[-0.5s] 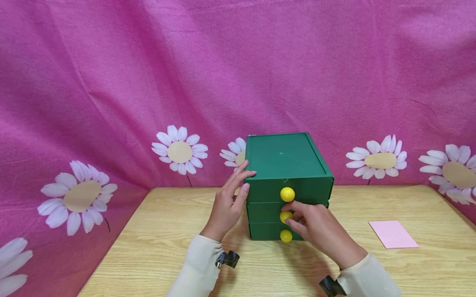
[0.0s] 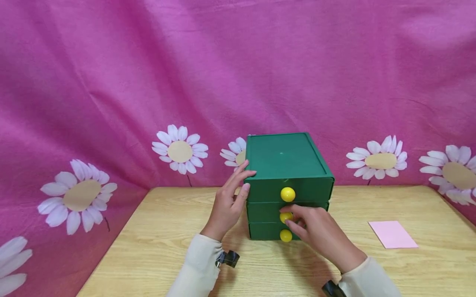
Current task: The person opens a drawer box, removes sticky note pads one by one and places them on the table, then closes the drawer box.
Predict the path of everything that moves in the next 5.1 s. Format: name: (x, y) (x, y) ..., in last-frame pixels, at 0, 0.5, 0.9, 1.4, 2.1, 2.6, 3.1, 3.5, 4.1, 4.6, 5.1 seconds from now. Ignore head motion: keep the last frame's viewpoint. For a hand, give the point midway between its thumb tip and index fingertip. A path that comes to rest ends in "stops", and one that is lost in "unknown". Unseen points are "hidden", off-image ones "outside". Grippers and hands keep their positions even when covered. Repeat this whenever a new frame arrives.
green plastic drawer with yellow knob: (284, 214) (284, 214) (285, 216) (286, 219) (288, 222) (288, 225) (289, 228) (289, 230) (290, 233) (290, 235) (291, 237)
right hand: (283, 216) (283, 218) (284, 220) (285, 225) (287, 235) (288, 241) (290, 252) (293, 256) (292, 263) (293, 268) (294, 273)

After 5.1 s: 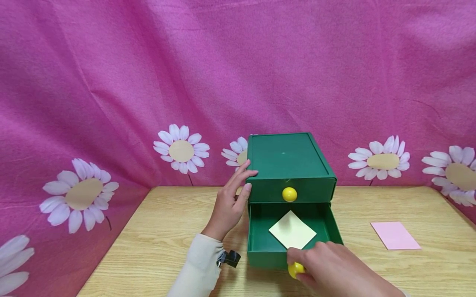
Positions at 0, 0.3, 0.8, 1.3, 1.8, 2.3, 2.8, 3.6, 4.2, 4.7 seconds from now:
yellow sticky note pad: (292, 232) (292, 232) (292, 232) (292, 232) (292, 232) (292, 232) (292, 232) (292, 232) (294, 244) (294, 243)
right hand: (295, 274) (295, 277) (295, 281) (297, 284) (296, 289) (298, 287) (299, 259) (296, 245) (291, 245) (291, 249)

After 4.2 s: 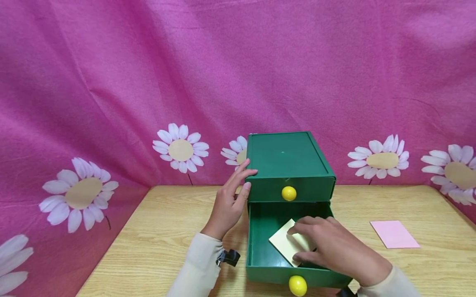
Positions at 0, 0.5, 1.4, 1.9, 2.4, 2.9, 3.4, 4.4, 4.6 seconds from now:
yellow sticky note pad: (293, 243) (292, 241) (292, 237) (292, 236) (290, 228) (294, 224) (295, 223) (322, 225) (329, 225)
right hand: (290, 243) (291, 247) (293, 243) (293, 238) (292, 231) (294, 222) (298, 222) (326, 232) (331, 227)

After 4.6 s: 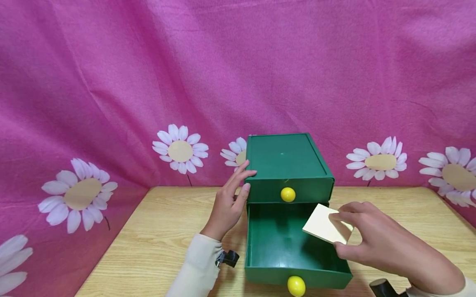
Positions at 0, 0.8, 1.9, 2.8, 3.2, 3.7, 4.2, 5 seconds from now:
yellow sticky note pad: (328, 225) (349, 219) (357, 211) (360, 214) (360, 216) (357, 226) (357, 231) (357, 233)
right hand: (330, 228) (349, 223) (360, 222) (360, 220) (357, 221) (357, 234) (357, 239) (356, 243)

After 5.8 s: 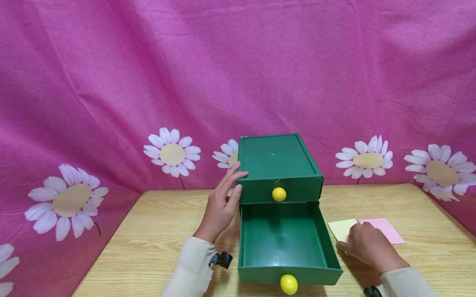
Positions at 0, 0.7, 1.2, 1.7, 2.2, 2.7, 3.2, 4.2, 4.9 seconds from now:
right hand: (345, 242) (344, 241) (344, 240) (345, 239) (345, 237) (345, 235) (345, 234) (332, 216) (325, 216)

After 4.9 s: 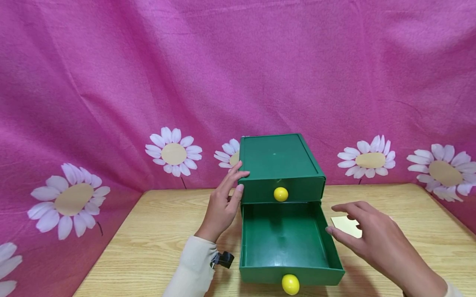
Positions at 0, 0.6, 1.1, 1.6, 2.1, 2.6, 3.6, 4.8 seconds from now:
right hand: (327, 217) (317, 228) (306, 244) (294, 263) (292, 286) (288, 295) (285, 295) (281, 267)

